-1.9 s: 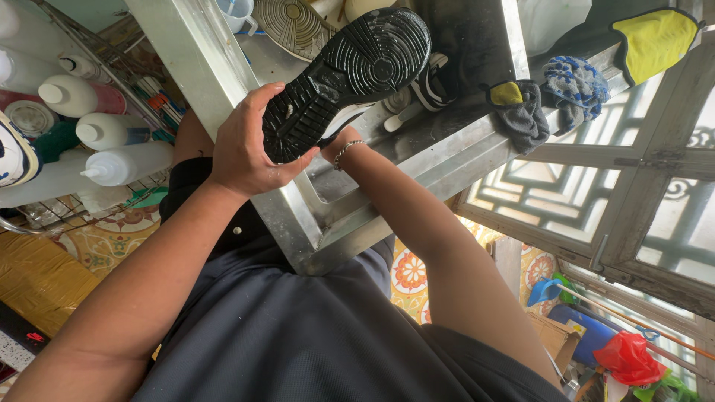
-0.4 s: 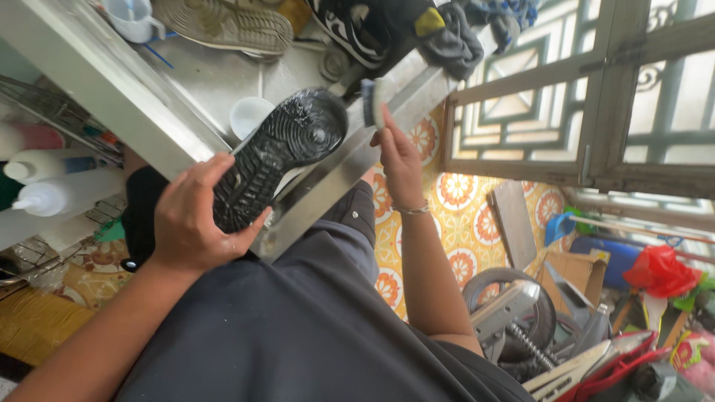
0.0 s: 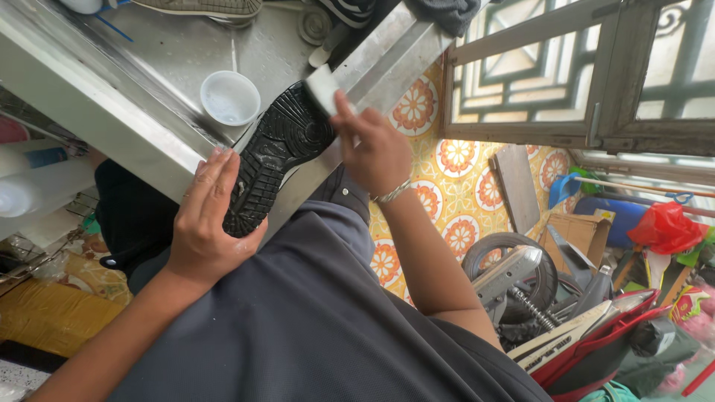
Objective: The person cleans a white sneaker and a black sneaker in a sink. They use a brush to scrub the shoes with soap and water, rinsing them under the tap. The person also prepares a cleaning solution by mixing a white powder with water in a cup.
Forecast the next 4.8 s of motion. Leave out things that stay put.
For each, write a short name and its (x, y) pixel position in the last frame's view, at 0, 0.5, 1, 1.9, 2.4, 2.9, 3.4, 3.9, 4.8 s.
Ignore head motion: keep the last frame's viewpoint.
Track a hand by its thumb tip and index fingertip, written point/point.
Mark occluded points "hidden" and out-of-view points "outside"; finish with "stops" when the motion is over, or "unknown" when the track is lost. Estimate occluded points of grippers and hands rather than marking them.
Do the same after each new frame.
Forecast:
white scrub brush: (325, 92) (316, 97) (331, 80) (346, 78) (290, 108) (342, 88) (328, 102) (297, 128) (292, 114)
left hand: (261, 212)/(233, 153) (260, 209)/(235, 149) (260, 209)/(234, 147) (257, 207)/(230, 144) (257, 204)/(228, 138) stops
right hand: (333, 126)/(333, 100) (334, 125)/(328, 98) (337, 122)/(331, 109) (346, 112)/(340, 96) (333, 128)/(320, 115) (350, 128)/(341, 121) (345, 134)/(341, 123) (340, 150)/(329, 123) (317, 149)/(306, 131)

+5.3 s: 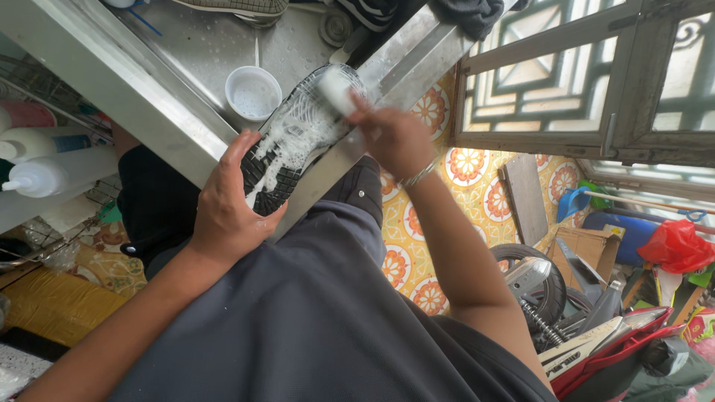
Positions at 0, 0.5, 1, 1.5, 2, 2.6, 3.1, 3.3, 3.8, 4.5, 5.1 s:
black and white sneaker: (299, 134) (304, 116) (276, 100) (279, 93) (279, 90) (278, 89) (272, 95) stops
white scrub brush: (340, 93) (276, 135) (298, 91) (294, 108) (270, 145) (255, 136) (267, 108) (292, 101) (266, 121) (276, 112) (272, 140)
left hand: (284, 199)/(247, 134) (285, 176)/(245, 112) (277, 145)/(235, 74) (280, 147)/(242, 81) (285, 144)/(245, 79) (283, 148)/(239, 76) (283, 149)/(232, 73) (277, 148)/(236, 77) (280, 150)/(233, 77) (278, 151)/(234, 80) (279, 144)/(238, 77)
right hand: (346, 131)/(338, 114) (325, 151)/(314, 132) (312, 128)/(298, 100) (309, 138)/(301, 115) (303, 162)/(296, 132) (299, 148)/(283, 119) (298, 148)/(284, 116) (304, 139)/(291, 110) (296, 139)/(283, 111) (290, 154)/(279, 127) (299, 170)/(290, 134)

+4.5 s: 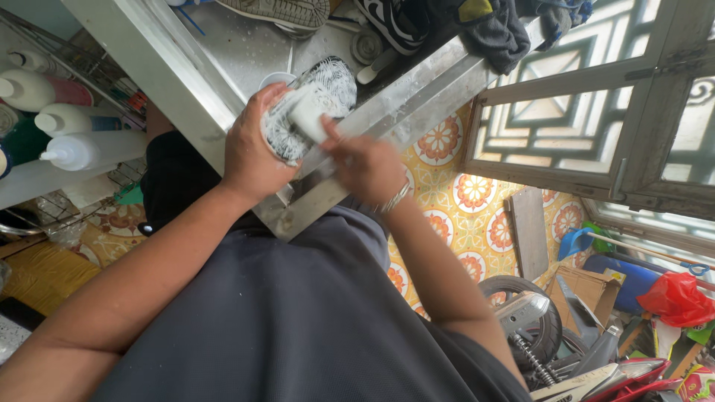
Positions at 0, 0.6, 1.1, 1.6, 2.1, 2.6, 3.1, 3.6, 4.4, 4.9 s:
black and white sneaker: (307, 108) (308, 105) (312, 105) (316, 104) stops
white scrub brush: (312, 118) (304, 144) (329, 129) (316, 148) (303, 152) (344, 121) (343, 128) (304, 160) (309, 121) (330, 129)
left hand: (308, 155)/(279, 84) (310, 149)/(283, 83) (308, 151)/(287, 84) (310, 157)/(279, 89) (309, 163)/(276, 97) (308, 167)/(278, 101) stops
right hand: (318, 160)/(313, 133) (324, 176)/(322, 141) (333, 165)/(332, 136) (336, 163)/(337, 133) (333, 171)/(332, 141) (339, 165)/(336, 137) (346, 162)/(346, 131) (350, 159)/(347, 126) (329, 165)/(322, 133) (338, 163)/(334, 130)

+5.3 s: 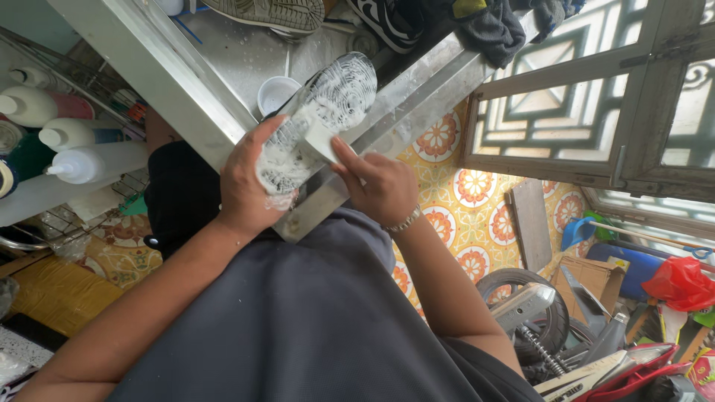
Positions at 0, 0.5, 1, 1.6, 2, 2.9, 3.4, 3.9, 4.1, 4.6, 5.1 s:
black and white sneaker: (314, 123) (316, 118) (309, 119) (312, 120) (309, 118) (302, 119) (300, 119) (302, 118) (302, 121) (303, 123) (309, 124)
white scrub brush: (322, 142) (307, 117) (310, 138) (308, 145) (293, 155) (277, 166) (295, 186) (275, 148) (300, 171) (303, 159) (294, 119)
left hand: (304, 174)/(278, 117) (304, 178)/(273, 110) (304, 174)/(270, 112) (301, 175)/(270, 135) (303, 177)/(265, 126) (302, 175)/(259, 131) (304, 174)/(258, 130) (303, 172)/(261, 127) (303, 175)/(261, 129) (301, 173)/(263, 131) (303, 175)/(264, 136)
right hand: (331, 166)/(329, 136) (324, 157)/(323, 126) (328, 169)/(328, 139) (322, 175)/(318, 146) (312, 183)/(308, 154) (299, 197)/(294, 167) (303, 205)/(297, 175) (300, 185)/(295, 155) (311, 195)/(306, 165) (313, 182)/(311, 151) (313, 159)/(313, 127)

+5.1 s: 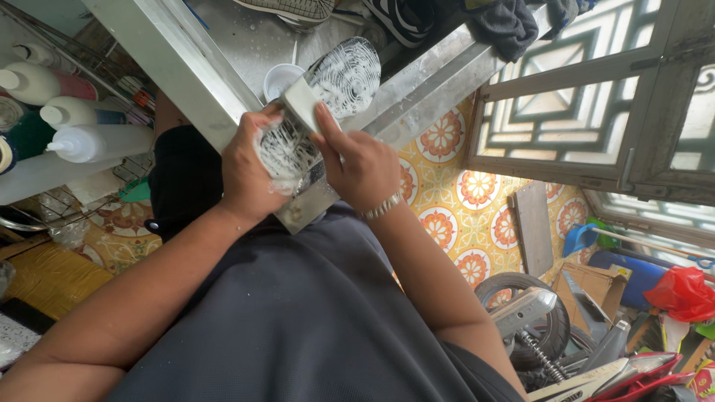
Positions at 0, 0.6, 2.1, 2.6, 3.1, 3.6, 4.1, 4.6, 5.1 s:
black and white sneaker: (317, 112) (313, 106) (341, 120) (325, 91) (355, 93) (350, 92) (344, 91) stops
white scrub brush: (303, 106) (333, 136) (424, 51) (391, 2) (408, 51) (357, 82) (350, 80) (367, 49) (394, 29)
left hand: (311, 164)/(272, 122) (313, 159)/(273, 117) (320, 189)/(273, 146) (363, 101)/outside (383, 5)/(396, 12) outside/(389, 1) outside outside outside
right hand: (321, 147)/(322, 114) (339, 155)/(339, 123) (411, 76)/(398, 78) (371, 84)/(374, 23) (405, 104)/(432, 67) (373, 110)/(393, 67) (372, 112)/(382, 66) (367, 104)/(373, 85) (382, 90)/(391, 42)

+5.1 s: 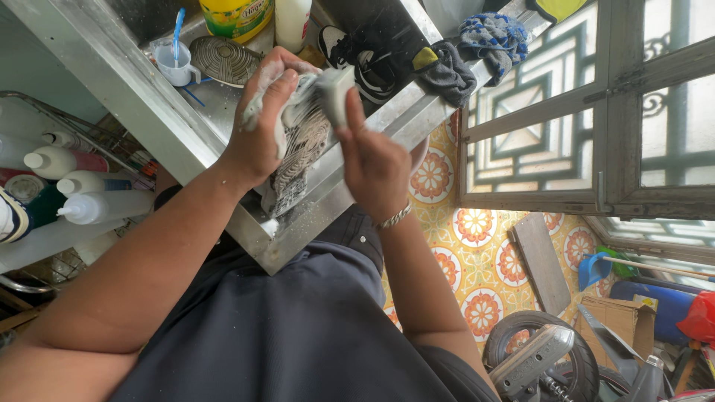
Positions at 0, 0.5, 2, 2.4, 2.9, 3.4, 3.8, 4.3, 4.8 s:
black and white sneaker: (295, 143) (294, 138) (296, 136) (297, 133) (295, 134) (289, 131) (282, 122) stops
white scrub brush: (336, 97) (336, 100) (313, 135) (328, 126) (329, 131) (315, 132) (291, 143) (309, 137) (305, 150)
left hand: (288, 71)/(309, 75) (285, 68)/(304, 71) (285, 70)/(300, 72) (300, 68)/(300, 54) (290, 64)/(288, 49) (270, 59)/(271, 48) (257, 57)/(249, 47) (263, 64)/(248, 44) (263, 69)/(246, 38)
right hand: (335, 143)/(334, 107) (332, 146)/(331, 114) (326, 161)/(329, 128) (317, 168)/(318, 137) (318, 167)/(321, 137) (312, 164)/(310, 158) (310, 161)/(315, 138) (302, 175)/(308, 157) (299, 185)/(309, 153)

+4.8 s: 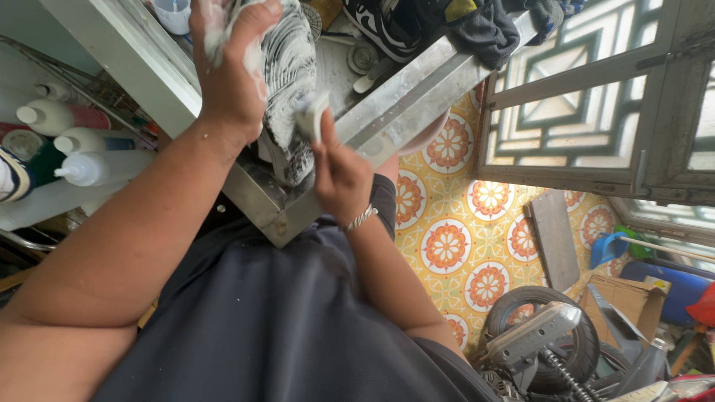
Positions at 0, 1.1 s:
black and white sneaker: (286, 89) (182, 203)
white scrub brush: (314, 117) (282, 97)
left hand: (267, 16)/outside (154, 259)/(137, 211)
right hand: (306, 157)/(318, 121) (302, 110)/(300, 101)

